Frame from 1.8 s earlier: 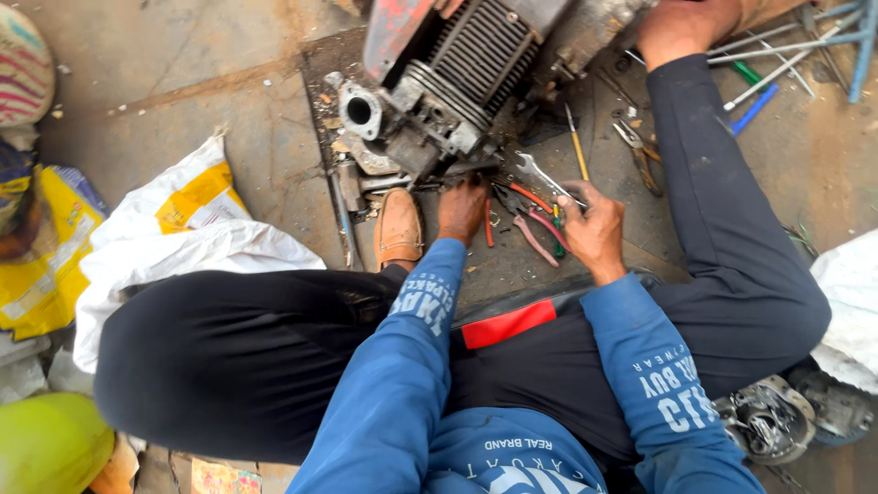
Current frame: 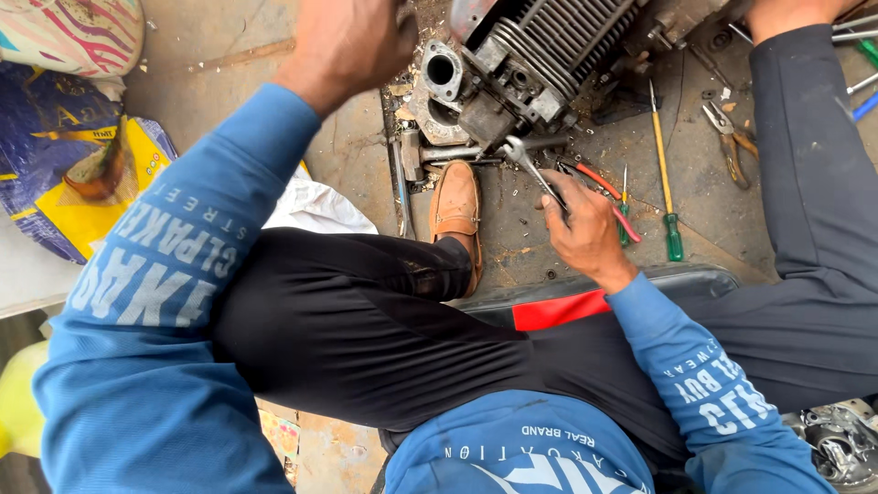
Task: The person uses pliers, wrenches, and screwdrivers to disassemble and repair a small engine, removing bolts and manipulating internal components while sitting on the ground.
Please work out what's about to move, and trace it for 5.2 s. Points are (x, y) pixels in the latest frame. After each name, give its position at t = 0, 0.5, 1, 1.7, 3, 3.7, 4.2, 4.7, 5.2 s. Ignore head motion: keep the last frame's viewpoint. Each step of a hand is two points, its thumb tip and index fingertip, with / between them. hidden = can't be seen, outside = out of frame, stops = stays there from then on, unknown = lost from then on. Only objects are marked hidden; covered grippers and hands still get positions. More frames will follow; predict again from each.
silver open-ended wrench: (535, 173) (504, 127) (500, 119) (500, 122) (565, 196) (538, 219) (536, 203) (532, 178) (508, 124)
small engine with finned cylinder and red cover: (565, 30) (556, 35) (555, 35) (551, 32) (554, 39) (556, 28) (550, 41) (557, 30) (553, 29)
right hand: (549, 195)/(547, 171) (517, 154)/(522, 143) (514, 138)/(519, 135) (506, 134)/(514, 132) (555, 215)/(563, 214) (530, 246)/(548, 243) (530, 244)/(553, 239) (542, 209)/(547, 202) (518, 150)/(529, 147)

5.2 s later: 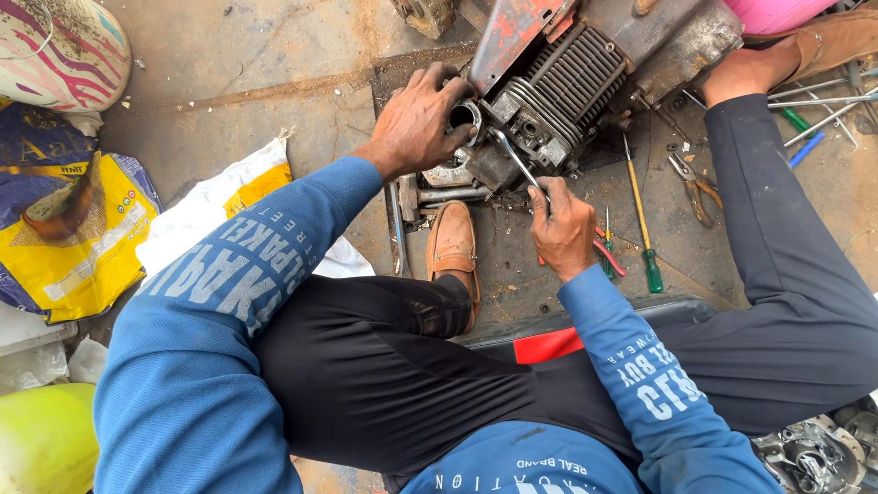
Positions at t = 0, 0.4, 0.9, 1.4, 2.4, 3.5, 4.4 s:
silver open-ended wrench: (520, 163) (515, 160) (512, 158) (494, 121) (608, 206) (601, 210) (599, 212)
left hand: (471, 133)/(469, 92) (469, 132)/(469, 90) (468, 131)/(465, 89) (467, 130)/(465, 88) (497, 170)/(479, 166) (500, 144)/(489, 136) (497, 144)/(490, 135)
right hand: (530, 187)/(539, 184) (525, 185)/(535, 185) (524, 182)/(534, 184) (511, 129)/(523, 132) (616, 212)/(625, 208) (609, 221)/(613, 218) (606, 221)/(610, 218)

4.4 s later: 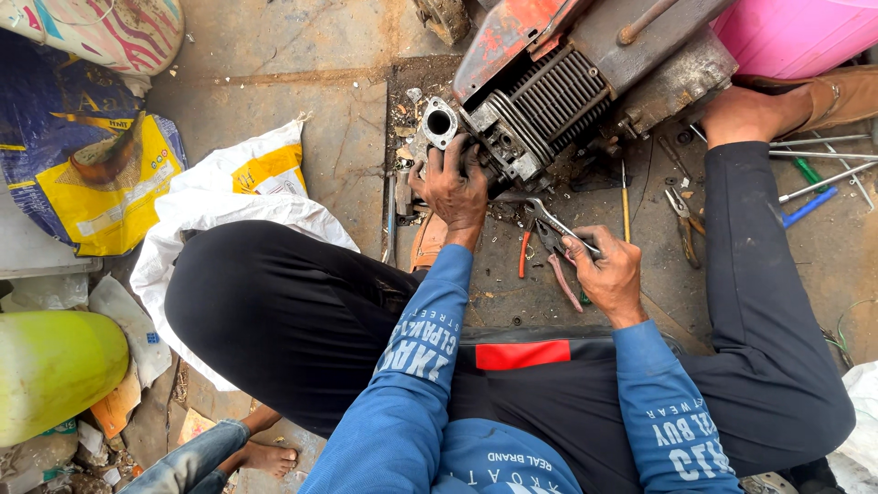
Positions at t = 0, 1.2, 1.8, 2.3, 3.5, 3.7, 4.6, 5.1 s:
silver open-ended wrench: (561, 228) (485, 151) (480, 146) (485, 151) (532, 169) (531, 175) (550, 198) (549, 208)
right hand: (566, 238)/(572, 237) (510, 177)/(506, 164) (508, 174)/(503, 159) (503, 186)/(504, 180) (543, 165)/(567, 170) (543, 171)/(565, 176) (568, 206)/(582, 203) (569, 216)/(581, 212)

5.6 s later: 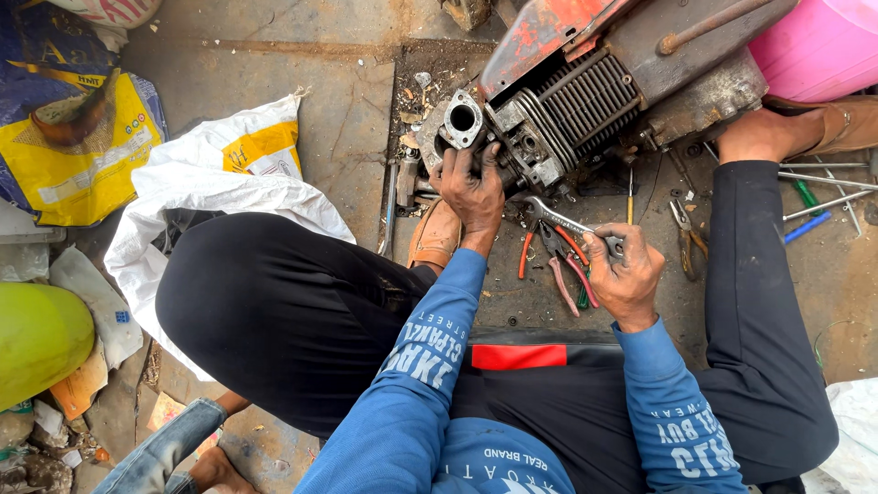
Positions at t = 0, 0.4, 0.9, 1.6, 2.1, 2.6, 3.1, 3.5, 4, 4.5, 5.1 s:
left hand: (497, 145)/(484, 147) (498, 145)/(486, 148) (495, 143)/(484, 162) (490, 155)/(477, 151) (491, 145)/(485, 141) (486, 144)/(479, 135) (481, 141)/(476, 133) (485, 136)/(474, 128) (481, 139)/(472, 127) (486, 139)/(478, 125) (481, 136)/(479, 127)

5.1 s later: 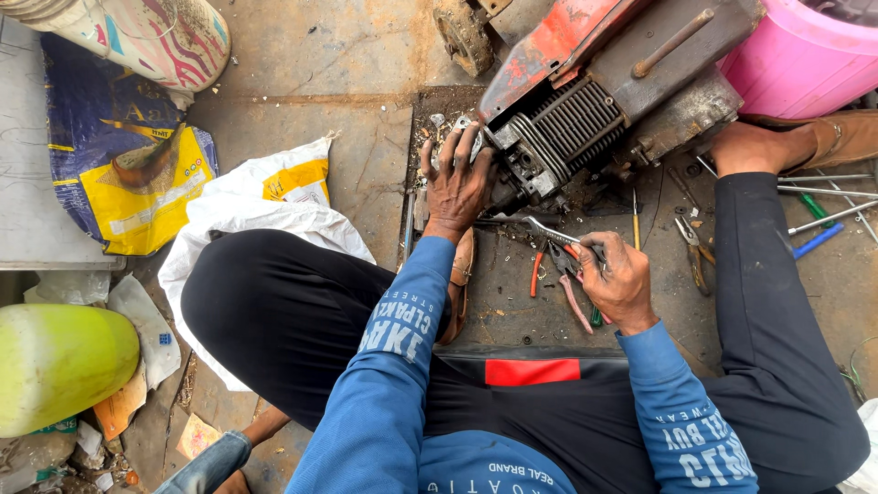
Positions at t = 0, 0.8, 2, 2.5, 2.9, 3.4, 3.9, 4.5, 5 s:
silver open-ended wrench: (562, 237) (564, 237) (563, 238) (562, 237) (561, 230) (517, 170) (505, 173) (507, 184) (513, 184)
left hand: (488, 162)/(487, 154) (492, 159)/(484, 150) (489, 160)/(483, 150) (485, 160)/(483, 149) (494, 166)/(487, 154) (499, 180)/(487, 150) (498, 189)/(482, 150) stops
right hand: (577, 246)/(587, 241) (575, 246)/(586, 241) (574, 246)/(586, 242) (574, 246)/(585, 241) (578, 240)/(590, 235) (534, 184)/(544, 180) (518, 203)/(524, 198) (522, 220)/(524, 206) (525, 217)/(527, 202)

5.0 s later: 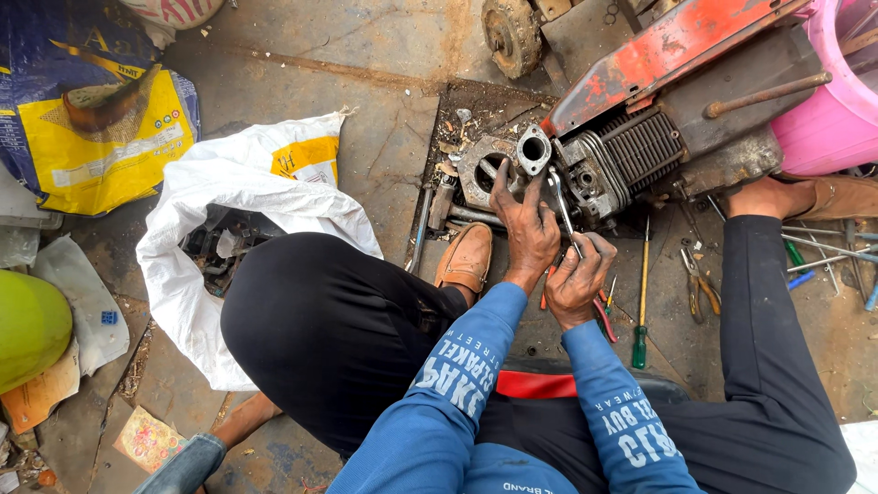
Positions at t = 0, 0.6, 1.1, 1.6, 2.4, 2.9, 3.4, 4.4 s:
silver open-ended wrench: (564, 210) (568, 208) (567, 209) (565, 208) (557, 153) (599, 216) (577, 199) (556, 153)
left hand: (540, 208)/(545, 169) (541, 206)/(543, 167) (540, 207)/(541, 167) (543, 206)/(544, 167) (546, 202)/(535, 171) (553, 182)/(545, 166) (551, 178)/(535, 176) (538, 184)/(532, 171)
right hand: (572, 245)/(576, 231) (574, 243)/(581, 228) (575, 244)/(579, 230) (568, 241)/(577, 225) (567, 149)/(582, 135) (620, 219)/(628, 218) (593, 225)/(600, 217) (563, 159)/(573, 147)

